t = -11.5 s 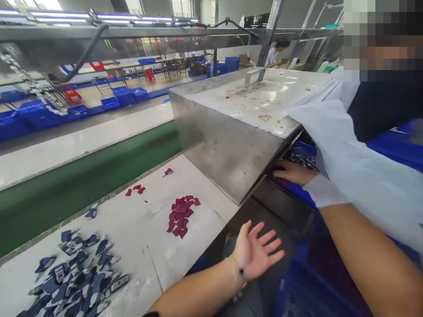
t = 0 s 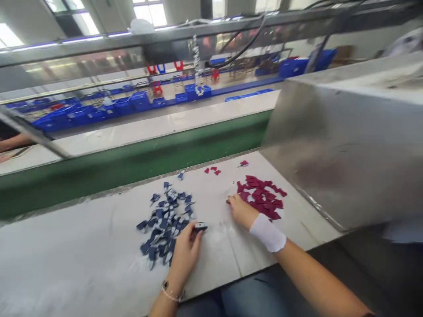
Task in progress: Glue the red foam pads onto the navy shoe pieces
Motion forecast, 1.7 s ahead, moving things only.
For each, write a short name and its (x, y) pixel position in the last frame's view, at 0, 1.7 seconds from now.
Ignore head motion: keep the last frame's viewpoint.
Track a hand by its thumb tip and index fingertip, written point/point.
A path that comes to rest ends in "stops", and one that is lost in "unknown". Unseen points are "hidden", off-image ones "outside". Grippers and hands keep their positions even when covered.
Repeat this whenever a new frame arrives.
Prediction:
navy and white shoe piece: (200, 227) (214, 219)
left hand: (203, 229)/(201, 224) (215, 227)/(211, 215)

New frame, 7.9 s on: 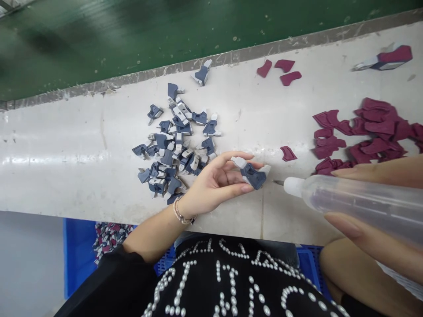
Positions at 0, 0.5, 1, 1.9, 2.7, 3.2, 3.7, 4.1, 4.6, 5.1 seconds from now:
navy and white shoe piece: (251, 174) (245, 181) (248, 189) (251, 183) (256, 181) (258, 184) (256, 183) (262, 188) (257, 185) (251, 189)
clear glue bottle: hidden (288, 139) (249, 138) stops
red foam pad: (288, 153) (288, 154) (288, 154) (275, 202) (257, 184) (261, 187) (259, 187) (265, 195) (258, 190) (252, 196)
left hand: (252, 191)/(253, 159) (244, 197)/(239, 171) (255, 204)/(248, 185) (254, 192)/(250, 177) (259, 194)/(260, 180) (259, 195)/(260, 181) (261, 197)/(262, 182) (261, 205)/(265, 189) (255, 200)/(256, 184) (257, 205)/(252, 187)

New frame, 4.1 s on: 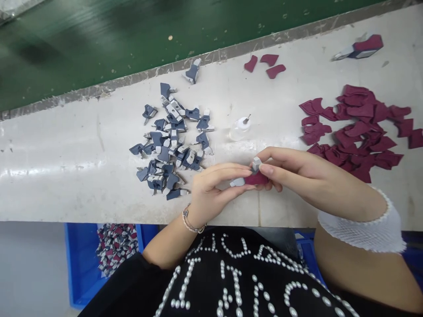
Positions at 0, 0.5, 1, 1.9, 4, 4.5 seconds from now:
navy and white shoe piece: (252, 173) (248, 169) (244, 174) (240, 203) hidden (212, 113)
clear glue bottle: (240, 129) (240, 129) (240, 129) (240, 129) (212, 123) (219, 140)
red foam pad: (256, 179) (249, 174) (244, 181) (241, 210) hidden (214, 105)
left hand: (255, 190)/(256, 174) (249, 186)/(246, 169) (251, 191)/(246, 175) (250, 212)/(248, 201) unknown
right hand: (256, 167)/(258, 178) (254, 167)/(252, 174) (254, 179)/(236, 174) (245, 206)/(227, 203) (207, 130)/(203, 116) (210, 147)/(207, 137)

